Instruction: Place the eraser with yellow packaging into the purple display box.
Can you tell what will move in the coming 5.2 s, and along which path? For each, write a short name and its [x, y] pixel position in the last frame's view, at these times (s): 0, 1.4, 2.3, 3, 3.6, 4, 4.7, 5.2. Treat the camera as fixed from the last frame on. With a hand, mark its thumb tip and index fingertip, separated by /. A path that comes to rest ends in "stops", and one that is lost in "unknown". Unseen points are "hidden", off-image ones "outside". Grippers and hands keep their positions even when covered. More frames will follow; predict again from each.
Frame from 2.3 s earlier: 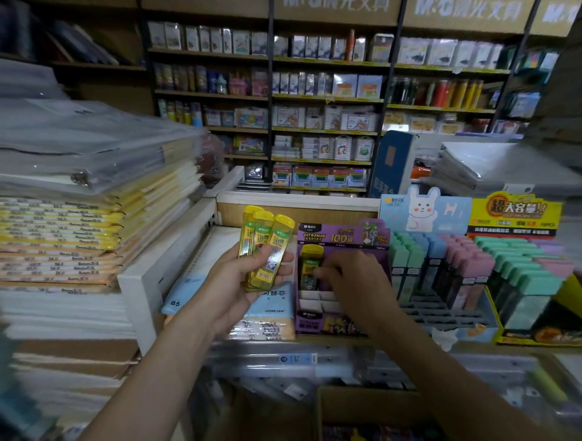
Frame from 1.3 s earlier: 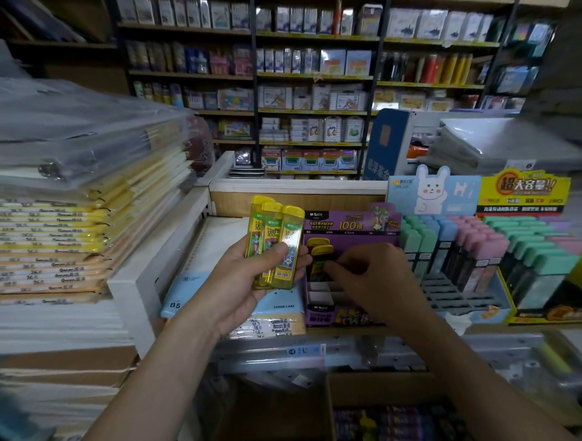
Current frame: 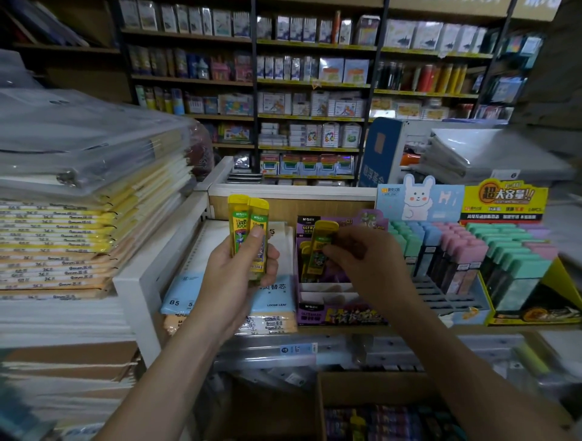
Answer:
yellow eraser pack: [319, 248] [309, 260] [309, 260] hidden hidden hidden hidden hidden
yellow eraser pack: [257, 238] [282, 272] [331, 247] [309, 269] [312, 269] hidden hidden hidden
yellow eraser pack: [240, 232] [255, 261] [255, 273] [264, 272] [277, 273] [294, 281] [314, 262] [314, 257]
yellow eraser pack: hidden hidden [239, 267] [248, 266] [260, 269] [275, 278] [251, 285] [243, 280]
left hand: [260, 230]/[267, 239] [276, 260]/[291, 265] [253, 259]/[276, 268] [262, 259]/[279, 263] [278, 263]/[290, 265] [297, 273]/[303, 269] [252, 268]/[270, 269] [244, 265]/[257, 264]
right hand: [327, 248]/[325, 243] [312, 250]/[306, 270] [340, 238]/[338, 245] [311, 268]/[324, 276] [315, 261]/[323, 279] [311, 257]/[305, 270] [330, 247]/[326, 250] [327, 244]/[324, 243]

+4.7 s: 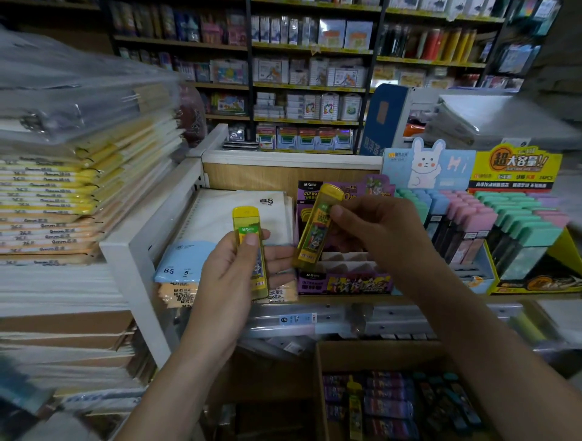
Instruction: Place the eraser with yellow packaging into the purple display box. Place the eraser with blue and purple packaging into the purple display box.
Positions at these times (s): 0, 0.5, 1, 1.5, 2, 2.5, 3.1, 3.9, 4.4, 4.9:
yellow eraser pack: [317, 227] [317, 224] [315, 240] [321, 234] [321, 234] hidden hidden hidden hidden hidden
yellow eraser pack: [250, 252] [243, 246] [255, 240] [299, 218] [313, 225] [316, 238] stops
left hand: [251, 233]/[271, 235] [243, 230]/[257, 229] [258, 229]/[268, 220] [305, 213]/[306, 212] [317, 220]/[319, 208] [321, 236]/[306, 206] [323, 241]/[308, 210] [385, 419]/[392, 410] outside/[394, 431] [387, 433]/[370, 392]
right hand: [335, 212]/[330, 216] [331, 210]/[328, 209] [317, 237]/[331, 219] [376, 245]/[374, 248] [426, 277]/[424, 274] [426, 277]/[426, 278] [440, 273]/[436, 277] outside/[437, 427] outside [408, 431]/[403, 385]

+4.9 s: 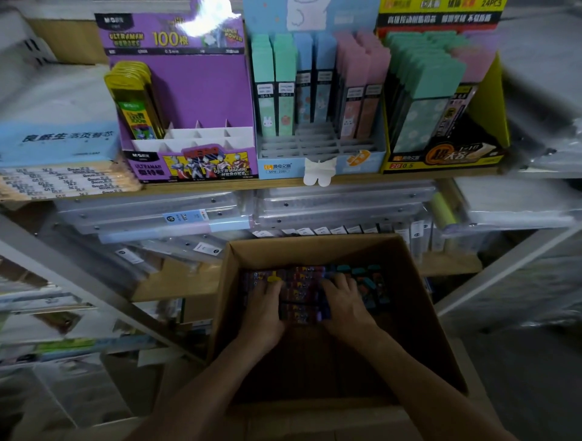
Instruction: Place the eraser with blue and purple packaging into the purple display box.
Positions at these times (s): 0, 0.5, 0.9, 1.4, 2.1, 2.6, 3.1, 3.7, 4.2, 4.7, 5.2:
blue eraser pack: hidden hidden hidden [310, 304] [270, 274] [201, 215] [147, 74] [154, 68] [169, 100] [167, 93] [114, 48]
blue eraser pack: hidden hidden hidden hidden [256, 273] [159, 229] [51, 161] [51, 148] [64, 151] [59, 139] [84, 116]
blue eraser pack: hidden hidden hidden hidden [248, 268] [153, 218] [36, 156] [35, 143] [49, 145] [43, 135] [51, 113]
blue eraser pack: hidden hidden hidden hidden [241, 264] [142, 213] [17, 147] [17, 132] [30, 134] [21, 123] [20, 94]
left hand: [294, 316]/[284, 284] [290, 321]/[288, 289] [285, 325]/[288, 300] [304, 329]/[294, 308] [267, 282]/[279, 277] [155, 225]/[197, 235] [41, 148]/[101, 182] [27, 138]/[103, 171] [42, 140]/[112, 168] [47, 133]/[101, 157] [66, 106]/[111, 124]
right hand: [314, 313]/[318, 276] [316, 318]/[313, 291] [313, 324]/[309, 297] [315, 316]/[310, 289] [273, 268]/[275, 248] [214, 190]/[227, 198] [160, 45]/[147, 46] [168, 56]/[161, 44] [170, 80]/[183, 94] [178, 85]/[192, 94] [104, 73]/[118, 105]

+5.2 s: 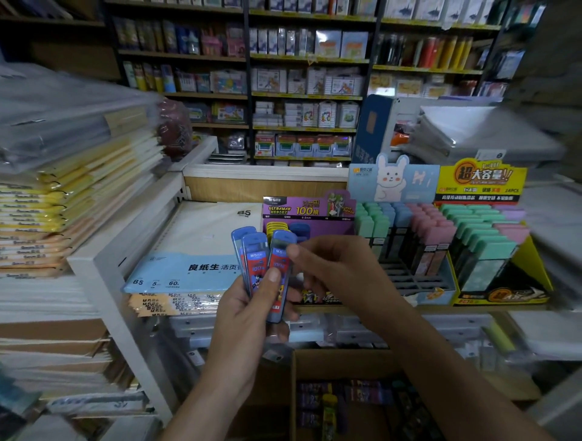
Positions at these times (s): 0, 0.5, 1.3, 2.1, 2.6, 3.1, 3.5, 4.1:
blue eraser pack: [279, 275] [311, 239] [299, 241] [300, 235] hidden hidden hidden hidden
blue eraser pack: [257, 271] [251, 281] [253, 279] [276, 277] [303, 257] [306, 230] [298, 242] [302, 247]
blue eraser pack: [243, 259] [240, 264] [238, 263] [257, 265] [265, 276] [243, 273] [247, 268] [272, 237]
left hand: [273, 270]/[287, 276] [251, 269]/[275, 289] [254, 274]/[279, 282] [270, 273]/[289, 285] [264, 275]/[295, 292] [239, 271]/[261, 273] [247, 271]/[262, 260] [278, 240]/[282, 232]
right hand: [292, 247]/[291, 263] [325, 221]/[323, 227] [304, 231]/[310, 235] [302, 241]/[303, 264] [319, 232]/[319, 247] [319, 212]/[318, 216] [305, 234]/[311, 238] [346, 246]/[345, 246]

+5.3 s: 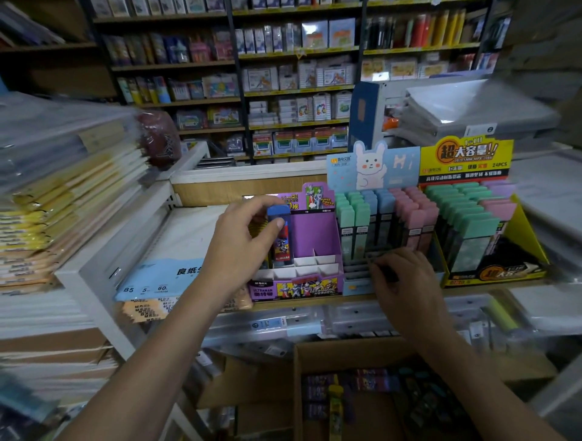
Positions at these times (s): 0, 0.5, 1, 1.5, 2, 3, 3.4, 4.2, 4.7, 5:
yellow eraser pack: [336, 412] [336, 412] [336, 412] [336, 412] [336, 412] [342, 433] [347, 437] [352, 401] [334, 367] [272, 335]
blue eraser pack: [281, 234] [283, 243] [283, 245] stops
purple eraser pack: hidden hidden hidden hidden hidden hidden hidden [338, 384] [319, 350] [262, 315]
purple eraser pack: hidden hidden hidden hidden hidden hidden hidden [330, 383] [309, 347] [250, 311]
left hand: [279, 219]/[283, 202] [278, 220]/[286, 207] [277, 222]/[283, 218] [328, 349]/[334, 332] [324, 401]/[324, 367] [346, 432]/[331, 425] [351, 437]/[338, 430] [336, 389]/[344, 402] [319, 362]/[329, 352] [262, 327]/[273, 307]
right hand: [378, 270]/[376, 269] [378, 271]/[376, 268] [379, 266]/[377, 266] [366, 352]/[362, 360] [353, 429]/[350, 425] [357, 440]/[351, 425] outside/[346, 432] [348, 405]/[340, 394] [334, 371]/[329, 360] [287, 340]/[286, 321]

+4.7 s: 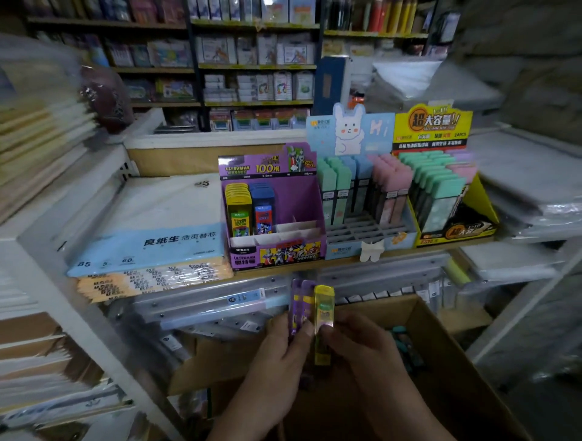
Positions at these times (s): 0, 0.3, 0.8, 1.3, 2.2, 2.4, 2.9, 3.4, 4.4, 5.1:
yellow eraser pack: [324, 325] [261, 290] [236, 193] [228, 210] [232, 198] stops
purple eraser pack: [306, 311] [250, 275] [176, 252] [177, 246] [207, 246] [225, 244] [291, 199] [296, 185] [287, 208] [284, 183]
purple eraser pack: [296, 309] [239, 273] [152, 247] [151, 245] [179, 242] [195, 240] [228, 242] [242, 237] [244, 235] [267, 229]
purple eraser pack: hidden hidden [173, 304] [179, 303] [204, 301] [219, 303] [246, 265] [255, 258] [253, 261] [249, 247]
left hand: [309, 321]/[316, 312] [254, 287]/[265, 267] [178, 253]/[187, 256] [177, 246]/[190, 248] [203, 245]/[213, 238] [218, 242]/[227, 234] [230, 237]/[248, 232] [246, 232]/[255, 224] [248, 233]/[251, 225] [270, 237]/[265, 222]
right hand: [322, 330]/[315, 320] [282, 298]/[277, 281] [264, 197]/[267, 190] [250, 210]/[253, 201] [252, 213]/[248, 221] [245, 223]/[246, 242] [305, 188]/[302, 198] [306, 177]/[309, 179] [289, 196]/[303, 206] [274, 210]/[276, 221]

